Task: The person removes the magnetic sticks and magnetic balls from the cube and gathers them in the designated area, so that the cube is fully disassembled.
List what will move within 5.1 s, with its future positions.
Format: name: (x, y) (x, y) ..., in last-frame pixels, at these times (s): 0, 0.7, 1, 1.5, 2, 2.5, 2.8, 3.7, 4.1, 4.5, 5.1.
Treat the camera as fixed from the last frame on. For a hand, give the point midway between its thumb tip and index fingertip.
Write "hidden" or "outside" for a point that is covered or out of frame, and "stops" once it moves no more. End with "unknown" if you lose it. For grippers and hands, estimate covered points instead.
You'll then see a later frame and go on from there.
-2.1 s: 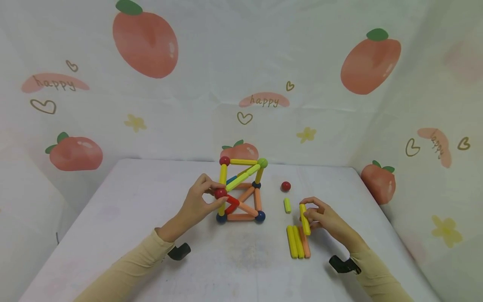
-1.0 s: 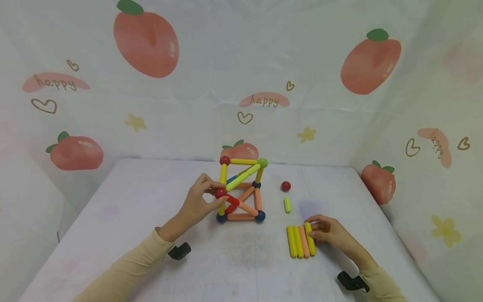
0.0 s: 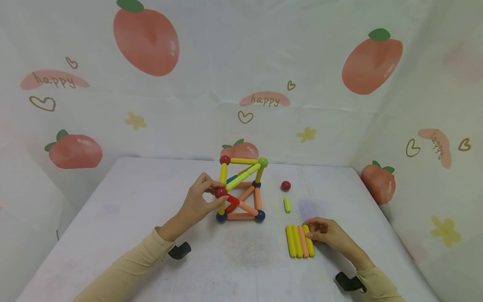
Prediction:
long yellow magnetic stick: (309, 241) (316, 254) stops
long lime-green magnetic stick: (238, 180) (238, 180) (238, 180) (238, 180) (238, 179) (241, 181) (243, 184) (263, 204) (282, 219) (283, 228) (286, 234)
right hand: (304, 232) (284, 203) (251, 186) (234, 180) (235, 178) (236, 180) (238, 182) (260, 196) (277, 214) (277, 223) (279, 228)

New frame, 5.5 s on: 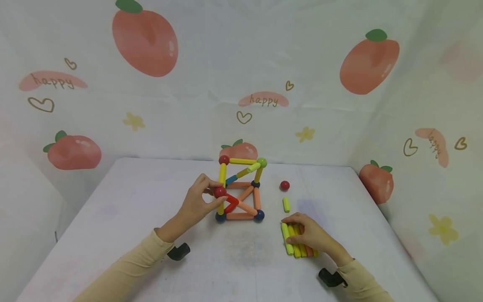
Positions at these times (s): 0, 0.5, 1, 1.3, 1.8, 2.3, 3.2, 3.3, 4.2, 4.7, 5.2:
short lime-green magnetic stick: (253, 167) (253, 167) (253, 167) (253, 167) (253, 167) (252, 169) (257, 175) (259, 177) (274, 185) (292, 197) (293, 203)
right hand: (282, 232) (284, 232) (285, 235) (286, 235) (268, 177) (251, 167) (258, 173) (259, 174) (271, 182) (289, 195) (290, 201)

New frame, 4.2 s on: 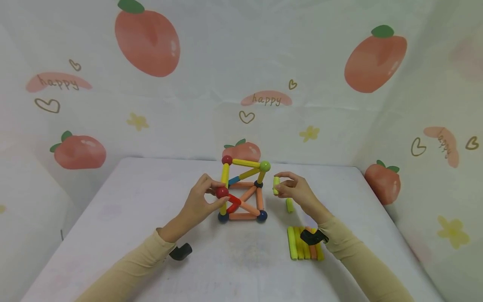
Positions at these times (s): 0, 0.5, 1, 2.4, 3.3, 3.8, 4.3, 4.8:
short lime-green magnetic stick: (276, 185) (295, 198) (296, 204) stops
short red magnetic stick: (235, 200) (235, 200) (235, 200) (235, 200) (235, 200) (232, 199) (233, 197) (237, 188)
right hand: (274, 182) (293, 196) (293, 201) (292, 202) (246, 194) (228, 198) (226, 198) (233, 188)

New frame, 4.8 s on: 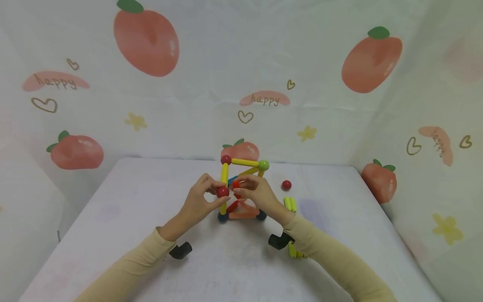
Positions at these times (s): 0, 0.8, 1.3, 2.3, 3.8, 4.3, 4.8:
short red magnetic stick: (236, 187) (297, 196) (299, 205) stops
right hand: (232, 188) (294, 193) (295, 199) (295, 200) (243, 205) stops

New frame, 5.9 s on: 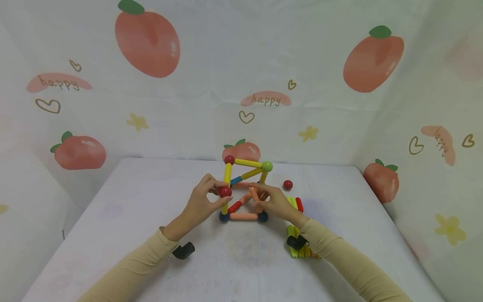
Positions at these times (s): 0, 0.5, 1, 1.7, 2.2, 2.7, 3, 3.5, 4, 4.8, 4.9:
long salmon-orange magnetic stick: (256, 199) (256, 199) (255, 200) (262, 195) (270, 196) (281, 207) (284, 219) (284, 227) (286, 232) (287, 236) (287, 238)
right hand: (249, 195) (249, 194) (245, 195) (256, 189) (264, 189) (277, 195) (279, 208) (280, 217) (280, 221) (280, 226) (280, 227)

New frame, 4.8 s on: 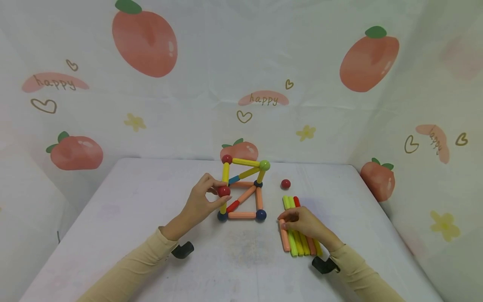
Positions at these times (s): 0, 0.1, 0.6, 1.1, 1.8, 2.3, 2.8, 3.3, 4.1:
magnetic stick-and-ball cube frame: (243, 189) (243, 189) (244, 189) (243, 189) (243, 189) (242, 188) (242, 188) (242, 188) (230, 189)
left hand: (226, 194) (226, 194) (225, 194) (225, 193) (225, 193) (226, 191) (221, 154) (227, 157) (209, 173)
right hand: (278, 225) (278, 226) (279, 227) (274, 207) (260, 165) (258, 161) (256, 158) (221, 192) (242, 191)

